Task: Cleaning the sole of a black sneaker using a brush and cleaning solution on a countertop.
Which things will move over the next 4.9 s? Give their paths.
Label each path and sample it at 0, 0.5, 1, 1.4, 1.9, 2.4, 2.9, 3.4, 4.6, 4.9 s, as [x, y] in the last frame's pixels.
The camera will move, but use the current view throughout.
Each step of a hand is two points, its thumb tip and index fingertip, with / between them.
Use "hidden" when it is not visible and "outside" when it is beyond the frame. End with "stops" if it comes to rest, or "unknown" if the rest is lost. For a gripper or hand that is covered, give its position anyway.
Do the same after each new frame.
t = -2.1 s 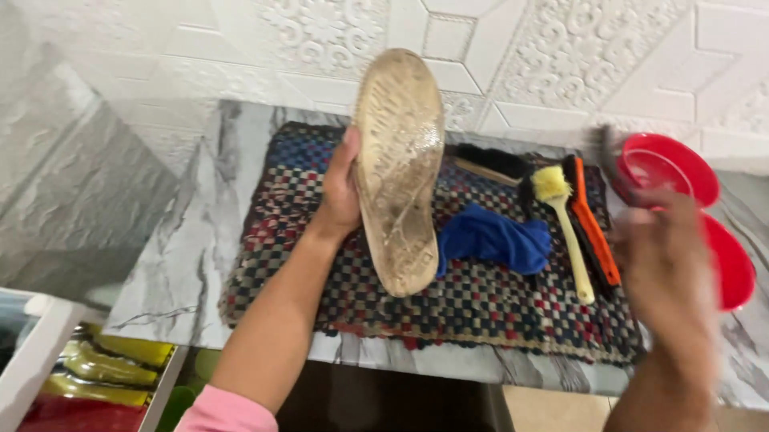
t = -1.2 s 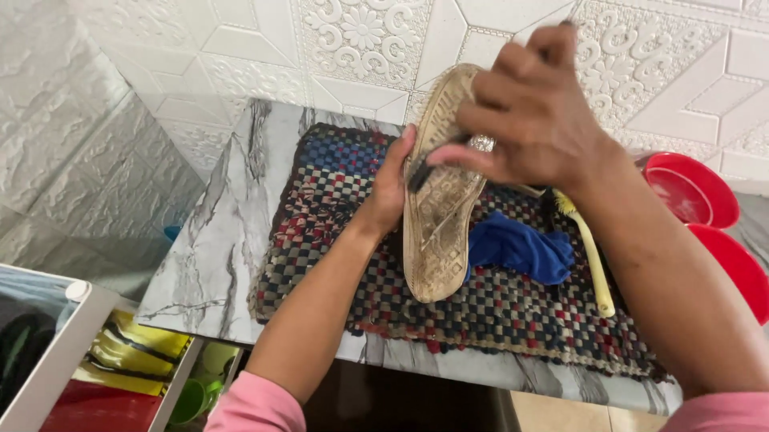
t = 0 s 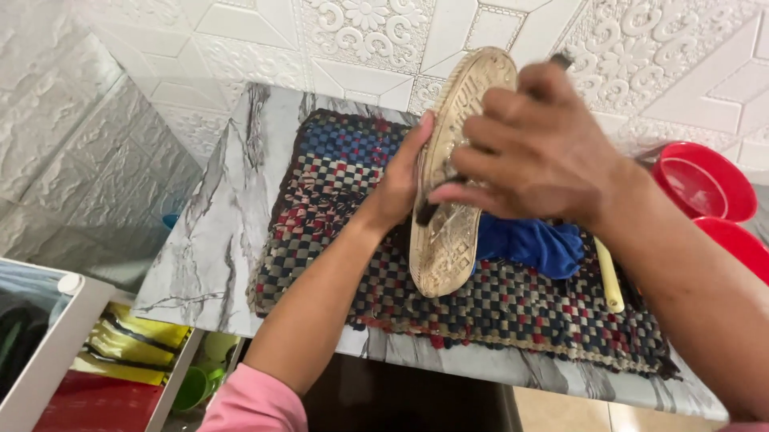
small dark gray scrub brush: [461, 179] [465, 173] [500, 107] [536, 52] [499, 131] [496, 171] [522, 141] [506, 184] [495, 170] [486, 170]
left hand: [437, 119]/[484, 152] [431, 124]/[489, 136] [429, 121]/[490, 113] [431, 122]/[492, 124] [424, 117]/[482, 111] [427, 127]/[483, 116] [430, 142]/[462, 117] [429, 138]/[471, 118] [439, 142]/[482, 130] [443, 144]/[482, 132]
right hand: [430, 199]/[478, 165] [435, 189]/[483, 157] [474, 119]/[532, 100] [524, 41]/[574, 78] [501, 121]/[519, 168] [499, 188]/[492, 210] [506, 157]/[520, 174] [493, 199]/[510, 210] [481, 187]/[505, 193] [470, 184]/[497, 191]

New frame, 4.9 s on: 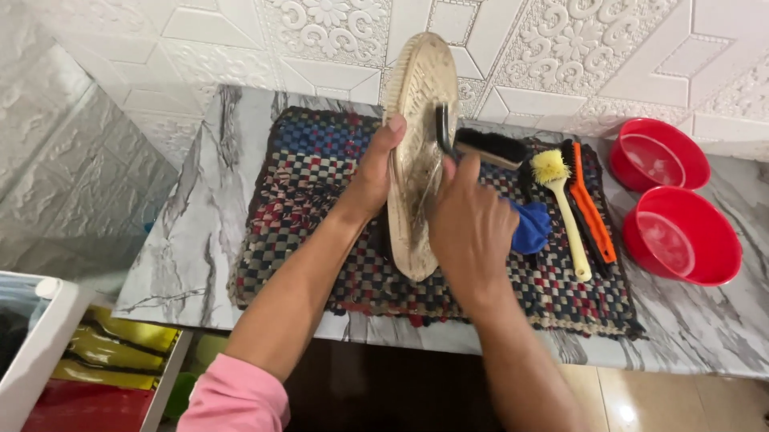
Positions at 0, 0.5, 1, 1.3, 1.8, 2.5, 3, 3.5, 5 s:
small dark gray scrub brush: [449, 151] [447, 182] [452, 146] [459, 137] [435, 199] [436, 193] [467, 140] [444, 197] [498, 108]
left hand: [404, 127]/[442, 115] [402, 127]/[438, 117] [407, 120]/[441, 112] [396, 128]/[431, 118] [393, 123]/[420, 112] [398, 110]/[434, 99] [400, 131]/[420, 108] [393, 127]/[404, 95] [415, 116]/[451, 100]
right hand: [435, 166]/[462, 171] [432, 193]/[455, 199] [438, 159]/[457, 173] [442, 151]/[464, 165] [420, 211]/[443, 224] [426, 206]/[447, 214] [455, 152]/[476, 167] [435, 205]/[453, 223] [488, 93]/[508, 114]

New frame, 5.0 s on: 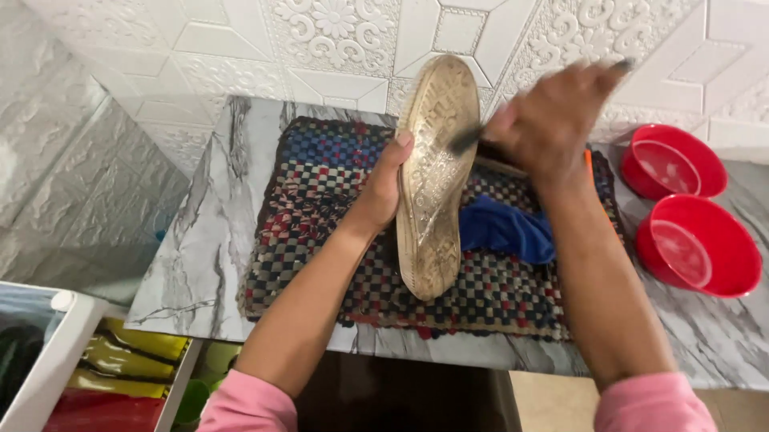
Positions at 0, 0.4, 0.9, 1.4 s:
small dark gray scrub brush: [499, 124] [468, 164] [445, 172] [447, 155]
left hand: [415, 136]/[451, 118] [402, 133]/[455, 116] [404, 142]/[447, 161] [393, 141]/[445, 132]
right hand: [488, 110]/[508, 129] [459, 131]/[482, 147] [416, 168]/[465, 161] [456, 86]/[467, 114]

